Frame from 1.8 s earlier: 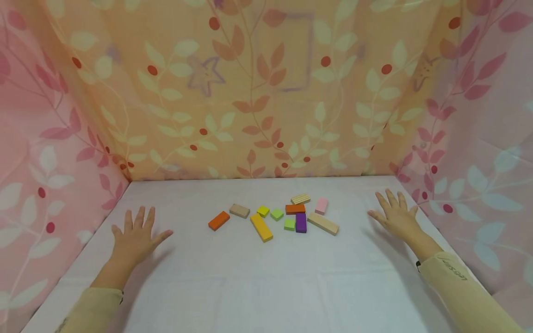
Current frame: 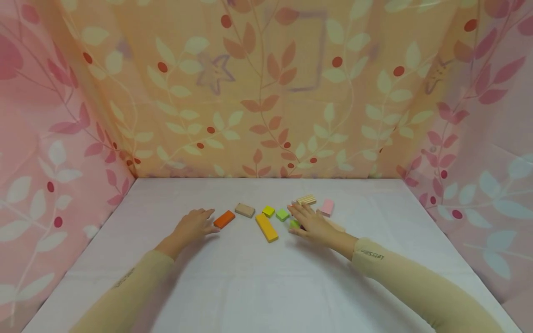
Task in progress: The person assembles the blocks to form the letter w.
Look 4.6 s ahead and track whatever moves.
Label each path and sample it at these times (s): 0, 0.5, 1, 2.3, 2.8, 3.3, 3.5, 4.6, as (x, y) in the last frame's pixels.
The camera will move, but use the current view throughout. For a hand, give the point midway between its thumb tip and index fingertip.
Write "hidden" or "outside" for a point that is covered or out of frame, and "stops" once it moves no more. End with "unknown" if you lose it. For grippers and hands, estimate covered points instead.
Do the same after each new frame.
orange rectangular block: (224, 219) (224, 219) (225, 218) (224, 232) (228, 229) stops
left hand: (214, 222) (219, 224) (220, 224) (219, 236) (225, 231) stops
right hand: (288, 219) (276, 220) unknown

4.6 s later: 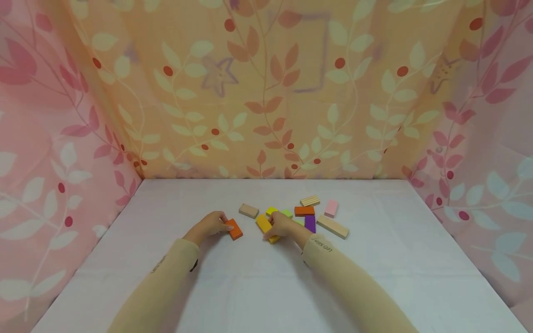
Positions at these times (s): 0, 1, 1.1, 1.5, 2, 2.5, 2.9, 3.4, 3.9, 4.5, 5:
long yellow block: (266, 228) (262, 230) (261, 234) (253, 245) (248, 251) stops
right hand: (265, 231) (259, 231) (257, 233) (251, 243) (245, 248) (248, 255) (247, 253) (255, 240) (272, 212) (274, 208) (274, 221)

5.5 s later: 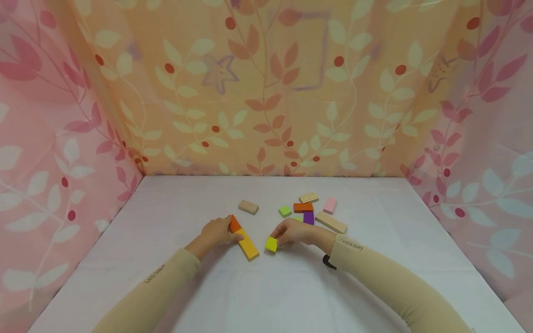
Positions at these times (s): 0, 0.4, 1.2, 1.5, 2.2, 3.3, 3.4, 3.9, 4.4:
small yellow square block: (272, 244) (269, 252) (266, 258) stops
right hand: (273, 243) (267, 250) (264, 256) (263, 257) (263, 257) (303, 218) (307, 217) (308, 220) (307, 216)

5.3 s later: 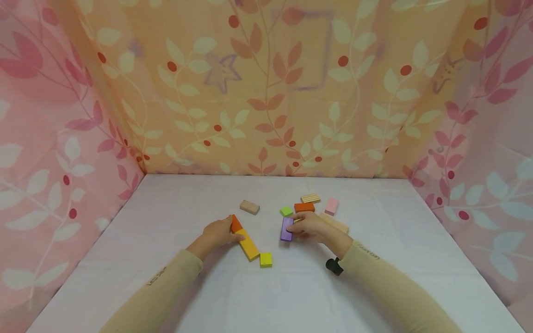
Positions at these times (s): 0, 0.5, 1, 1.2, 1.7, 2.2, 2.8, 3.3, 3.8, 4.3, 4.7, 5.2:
purple rectangular block: (286, 230) (281, 237) (277, 239) (276, 240) stops
short tan wooden block: (250, 206) (250, 206) (250, 206) (250, 206) (250, 206) (250, 206) (250, 206) (250, 206) (251, 208) (260, 203) (267, 209) (283, 212)
right hand: (287, 225) (279, 233) (276, 235) (274, 238) (272, 241) (273, 241) (275, 233) (256, 205) (252, 212) (263, 204) (270, 203) (283, 204)

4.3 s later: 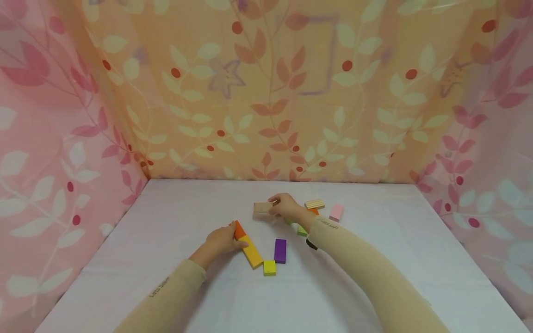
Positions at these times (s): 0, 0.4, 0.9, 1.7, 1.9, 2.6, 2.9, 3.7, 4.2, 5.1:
short tan wooden block: (263, 208) (270, 215) (287, 218) (286, 225) (284, 226) stops
small green square block: (301, 231) (301, 231) (301, 231) (301, 231) (301, 231) (301, 231) (301, 231) (308, 230) (299, 222) (292, 217)
left hand: (238, 236) (238, 236) (238, 235) (238, 236) (239, 239) (244, 233) (255, 236) (282, 240) stops
right hand: (267, 209) (274, 208) (286, 210) (283, 223) (282, 226) (279, 229) (279, 227) (305, 231) (298, 223) (292, 216)

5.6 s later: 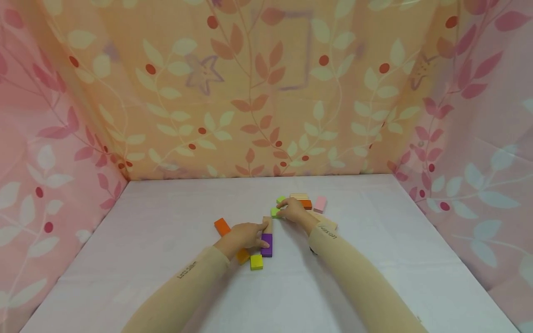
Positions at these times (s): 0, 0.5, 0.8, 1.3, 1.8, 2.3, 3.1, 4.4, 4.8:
orange rectangular block: (305, 203) (305, 203) (305, 203) (305, 203) (305, 203) (301, 202) (300, 199) (288, 226) (286, 226)
right hand: (276, 212) (276, 212) (276, 212) (289, 203) (305, 202) (304, 204) (304, 201) (288, 224) (286, 226)

